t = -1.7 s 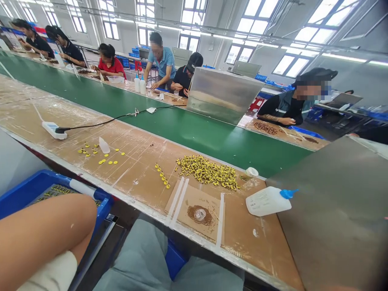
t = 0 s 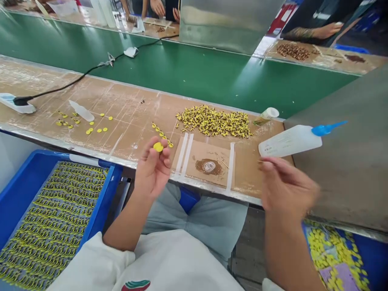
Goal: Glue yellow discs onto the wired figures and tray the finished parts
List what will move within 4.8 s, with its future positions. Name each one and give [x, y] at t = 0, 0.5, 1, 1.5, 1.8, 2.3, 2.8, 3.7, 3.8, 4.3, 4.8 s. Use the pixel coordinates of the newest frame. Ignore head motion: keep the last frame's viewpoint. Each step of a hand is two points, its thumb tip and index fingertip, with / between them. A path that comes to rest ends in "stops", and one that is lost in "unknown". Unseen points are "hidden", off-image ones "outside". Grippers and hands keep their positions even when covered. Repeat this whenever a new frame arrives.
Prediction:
yellow disc: [158, 147] [181, 148] [188, 150] [188, 150] [188, 150] [189, 150] [191, 152] [200, 159] stops
small yellow and brown figure: hidden [234, 161] [221, 162] [216, 164] [215, 164] [217, 162] [225, 163] [204, 158] stops
left hand: [156, 147]/[152, 140] [181, 148]/[181, 144] [189, 153]/[188, 146] [188, 150]/[188, 146] [188, 151]/[188, 146] [188, 151]/[188, 146] [191, 154]/[191, 149] [200, 160]/[202, 155] stops

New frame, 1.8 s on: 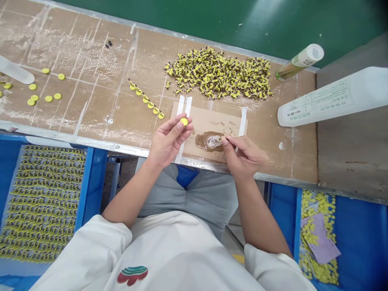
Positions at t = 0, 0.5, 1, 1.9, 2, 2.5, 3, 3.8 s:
yellow disc: [184, 121] [185, 122] [188, 125] [202, 136] [202, 136] [202, 135] [201, 137] [191, 137]
small yellow and brown figure: [222, 139] [225, 137] [239, 137] [210, 135] [209, 135] [209, 134] [207, 137] [195, 137]
left hand: [183, 123]/[183, 115] [183, 124]/[183, 116] [187, 128]/[188, 120] [202, 137]/[206, 128] [202, 136]/[205, 128] [203, 136]/[204, 128] [202, 138]/[204, 131] [195, 141]/[193, 132]
right hand: [224, 143]/[228, 138] [225, 143]/[227, 136] [243, 138]/[250, 134] [217, 134]/[224, 129] [217, 134]/[224, 130] [215, 134]/[222, 130] [211, 142]/[221, 135] [200, 141]/[205, 136]

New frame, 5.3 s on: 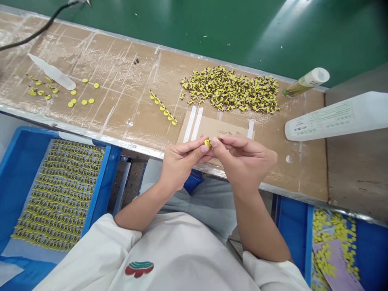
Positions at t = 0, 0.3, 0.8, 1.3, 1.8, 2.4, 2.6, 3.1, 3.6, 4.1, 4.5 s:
yellow disc: [207, 143] [204, 144] [182, 140] [162, 132] [151, 126] [157, 124] [162, 130] [164, 128] [164, 130] [164, 129] hidden
small yellow and brown figure: [210, 142] [206, 144] [184, 139] [165, 130] [153, 124] [160, 121] [164, 127] hidden hidden hidden hidden
left hand: [209, 147]/[209, 138] [207, 149]/[206, 139] [183, 144]/[184, 135] [160, 137]/[163, 127] [146, 130]/[151, 123] [112, 117]/[125, 112] [103, 115]/[116, 114] [112, 117]/[115, 113] [113, 120]/[119, 114] stops
right hand: [214, 141]/[220, 138] [209, 142]/[214, 140] [187, 137]/[191, 135] [168, 129]/[174, 125] [155, 127]/[163, 124] [159, 121]/[167, 121] [163, 126]/[169, 127] [164, 128]/[170, 128] [164, 129]/[171, 129] [160, 127]/[182, 111] [152, 110]/[166, 98]

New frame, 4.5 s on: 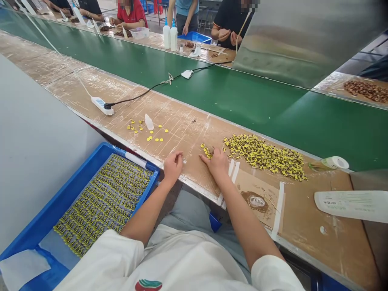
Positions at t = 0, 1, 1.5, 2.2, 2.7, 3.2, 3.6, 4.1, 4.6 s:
bunch of yellow and brown figures on discs: [207, 151] [194, 144] [196, 147] [192, 144] [183, 147] [176, 165] [161, 187] [140, 209] [79, 256]
left hand: [180, 156]/[183, 153] [188, 142]/[189, 140] [189, 144]/[192, 141] [189, 138]/[189, 139] [180, 141]/[181, 141] [176, 156]/[178, 154] [162, 175]/[166, 172] [143, 195]/[145, 192] [93, 241]/[93, 240]
right hand: [202, 154]/[213, 148] [197, 137]/[199, 145] [200, 135]/[198, 144] [201, 138]/[199, 138] [209, 155]/[212, 145] [197, 155]/[200, 153] [166, 181]/[163, 181] [144, 200]/[143, 199] [146, 190]/[147, 184]

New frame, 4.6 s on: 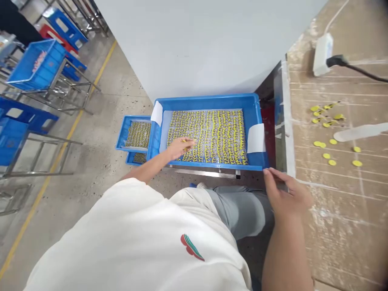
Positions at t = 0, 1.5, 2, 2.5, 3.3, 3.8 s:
bunch of yellow and brown figures on discs: [184, 141] hidden hidden [164, 150] [185, 157] [173, 151]
right hand: [266, 173]/[271, 170] [275, 177]/[280, 173] [275, 176]/[280, 174] [274, 175]/[279, 173] [186, 156]/[187, 152] [187, 143]/[192, 143]

